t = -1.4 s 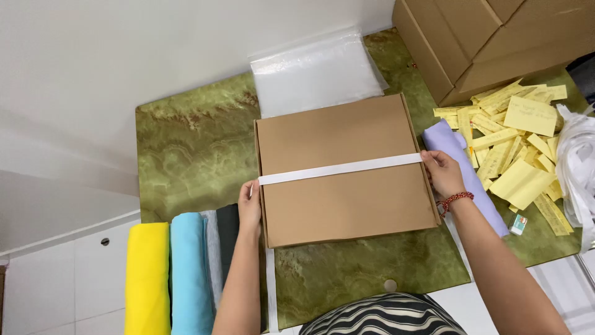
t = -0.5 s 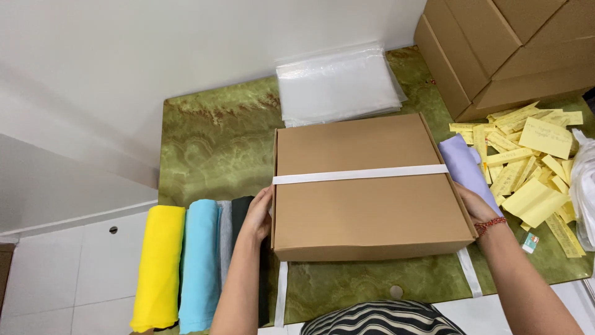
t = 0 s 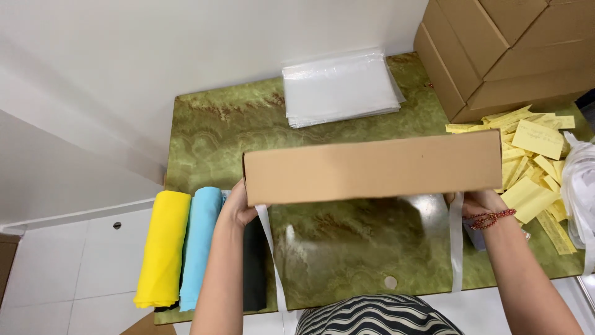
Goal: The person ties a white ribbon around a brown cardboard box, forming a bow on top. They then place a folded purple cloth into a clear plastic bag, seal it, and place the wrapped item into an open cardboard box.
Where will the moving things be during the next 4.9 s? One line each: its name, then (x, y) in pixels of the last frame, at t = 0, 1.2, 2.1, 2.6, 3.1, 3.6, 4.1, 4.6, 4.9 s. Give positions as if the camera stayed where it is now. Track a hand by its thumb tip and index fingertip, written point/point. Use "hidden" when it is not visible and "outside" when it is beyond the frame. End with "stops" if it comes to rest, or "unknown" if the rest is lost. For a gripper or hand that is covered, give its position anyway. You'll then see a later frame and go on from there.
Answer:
brown cardboard box: (372, 171) (367, 157) stops
white ribbon: (359, 200) (416, 216) (343, 203) (345, 209) (355, 204) (356, 201) (359, 204) (355, 208) (351, 209)
left hand: (260, 180)/(256, 182) (270, 206)/(275, 207) (324, 194)/(324, 194) (343, 207)/(338, 205) (359, 200)/(356, 212) (354, 200)/(354, 206) (357, 202)/(355, 201) (357, 213)/(356, 204) (354, 220)/(357, 203)
right hand: (451, 166)/(446, 168) (434, 182)/(423, 185) (359, 210)/(362, 211) (347, 207)/(353, 209) (347, 200)/(353, 203) (360, 200)/(363, 205) (361, 217)/(369, 212) (364, 208)/(361, 207) (355, 212)/(358, 211)

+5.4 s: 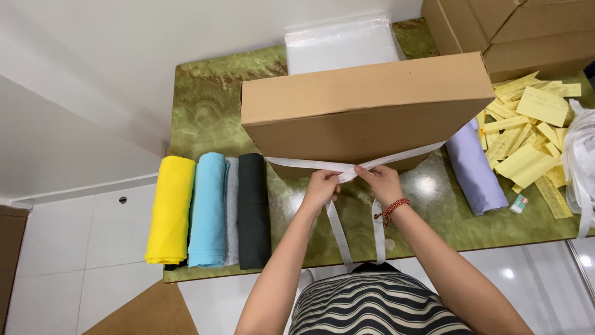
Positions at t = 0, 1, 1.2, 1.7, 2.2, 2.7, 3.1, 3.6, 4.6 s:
brown cardboard box: (363, 113) (363, 113) (363, 113) (363, 113) (363, 113) (363, 113) (363, 113) (373, 116) (339, 122)
white ribbon: (350, 172) (356, 160) (351, 157) (354, 157) (361, 149) (361, 150) (357, 153) (358, 157) (333, 162)
left hand: (340, 179)/(347, 173) outside (367, 1)/(360, 22) (355, 164)/(352, 164) (363, 125)/(359, 124) (370, 108)/(360, 107) (366, 92)/(355, 94) (363, 94)/(365, 72) (328, 125)/(316, 58)
right hand: (354, 169)/(361, 172) (357, 166)/(371, 180) (358, 163)/(376, 179) (357, 163)/(363, 176) (363, 157)/(354, 165) (358, 160)/(349, 164) (348, 166)/(345, 169) (343, 172)/(348, 176) (346, 191)/(345, 200)

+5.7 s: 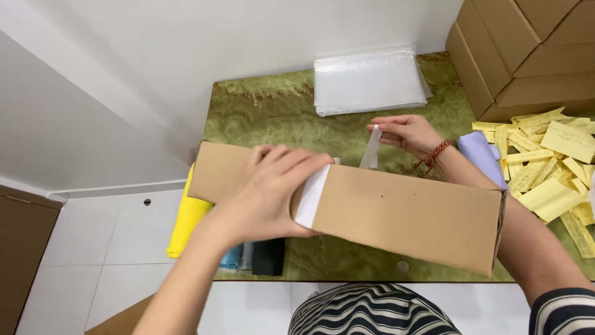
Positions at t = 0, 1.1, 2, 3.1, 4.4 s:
brown cardboard box: (349, 207) (379, 177) stops
white ribbon: (335, 177) (375, 169) stops
left hand: (320, 233)/(329, 162) (374, 231)/(385, 220) (373, 214)/(375, 195) (358, 171)/(367, 172) (368, 177)/(371, 167)
right hand: (381, 127)/(372, 123) (391, 155)/(391, 140) (382, 236)/(382, 221) (365, 97)/(360, 97) (385, 117)/(381, 114)

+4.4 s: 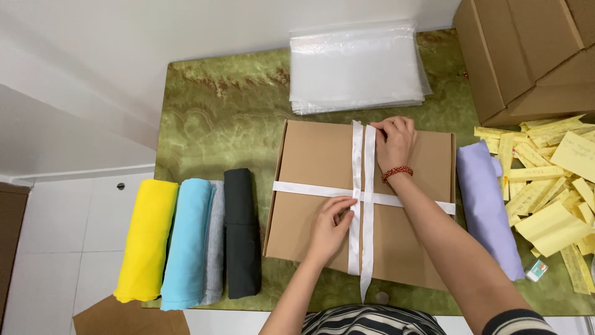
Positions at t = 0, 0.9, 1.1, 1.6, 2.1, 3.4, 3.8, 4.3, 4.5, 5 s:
white ribbon: (363, 196) (362, 202) (361, 204) (363, 204) (364, 213) (359, 216) (362, 215) (355, 215) stops
left hand: (351, 213)/(356, 201) (352, 218)/(351, 208) (355, 219)/(349, 209) (358, 222)/(355, 216) (358, 224)/(354, 225) (352, 229)/(350, 230) (352, 229)/(351, 230) (346, 229)/(346, 228) stops
right hand: (376, 131)/(372, 127) (377, 148)/(376, 133) (371, 176)/(373, 169) (357, 244)/(361, 241) (360, 263)/(362, 264) (360, 269)/(363, 270) (378, 244)/(379, 248) (389, 156)/(393, 154) (384, 143)/(388, 142) (367, 168)/(371, 164)

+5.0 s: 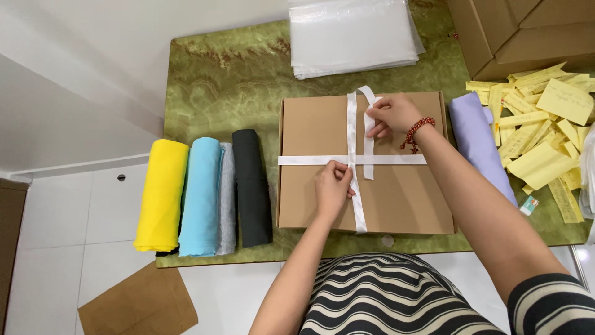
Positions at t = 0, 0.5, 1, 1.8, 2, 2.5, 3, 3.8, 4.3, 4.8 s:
white ribbon: (356, 159) (359, 161) (359, 165) (361, 166) (361, 165) (361, 166) (359, 166) (362, 170) (361, 167) (360, 162)
left hand: (348, 171)/(346, 172) (349, 173)/(348, 174) (351, 173)/(350, 173) (351, 174)/(350, 174) (349, 173)/(348, 173) (350, 173)/(349, 173) (354, 181)/(352, 180) (332, 186)/(335, 187) (330, 181)/(335, 180) (354, 150)/(349, 145)
right hand: (367, 113)/(371, 113) (367, 196)/(372, 168) (363, 205)/(364, 207) (389, 237)/(390, 236) (385, 237)/(385, 237) (364, 252)/(364, 249) (363, 170)/(365, 157) (364, 216)/(352, 214) (363, 207)/(350, 205) (355, 184)/(348, 178)

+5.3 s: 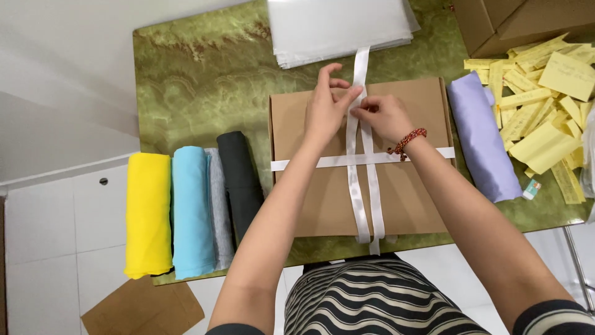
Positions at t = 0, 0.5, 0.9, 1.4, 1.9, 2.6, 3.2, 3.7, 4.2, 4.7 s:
brown cardboard box: (363, 159) (363, 159) (363, 159) (363, 159) (363, 159) (361, 164) (374, 180) stops
white ribbon: (360, 158) (362, 160) (367, 157) (369, 157) (368, 157) (361, 161) (375, 183) stops
left hand: (359, 91)/(341, 74) (378, 181)/(364, 169) (381, 173)/(377, 174) (386, 170)/(378, 172) (382, 174)/(373, 178) (355, 170)/(357, 150) (360, 190)/(377, 182) (363, 185)/(372, 182) (361, 187)/(373, 186) (366, 189)/(380, 188)
right hand: (352, 113)/(356, 111) (348, 105)/(351, 103) (353, 102)/(355, 102) (356, 93)/(359, 100) (357, 90)/(359, 96) (393, 105)/(392, 114) (418, 161)/(412, 169) (440, 209)/(443, 208) (404, 199)/(408, 199) (418, 205)/(415, 214)

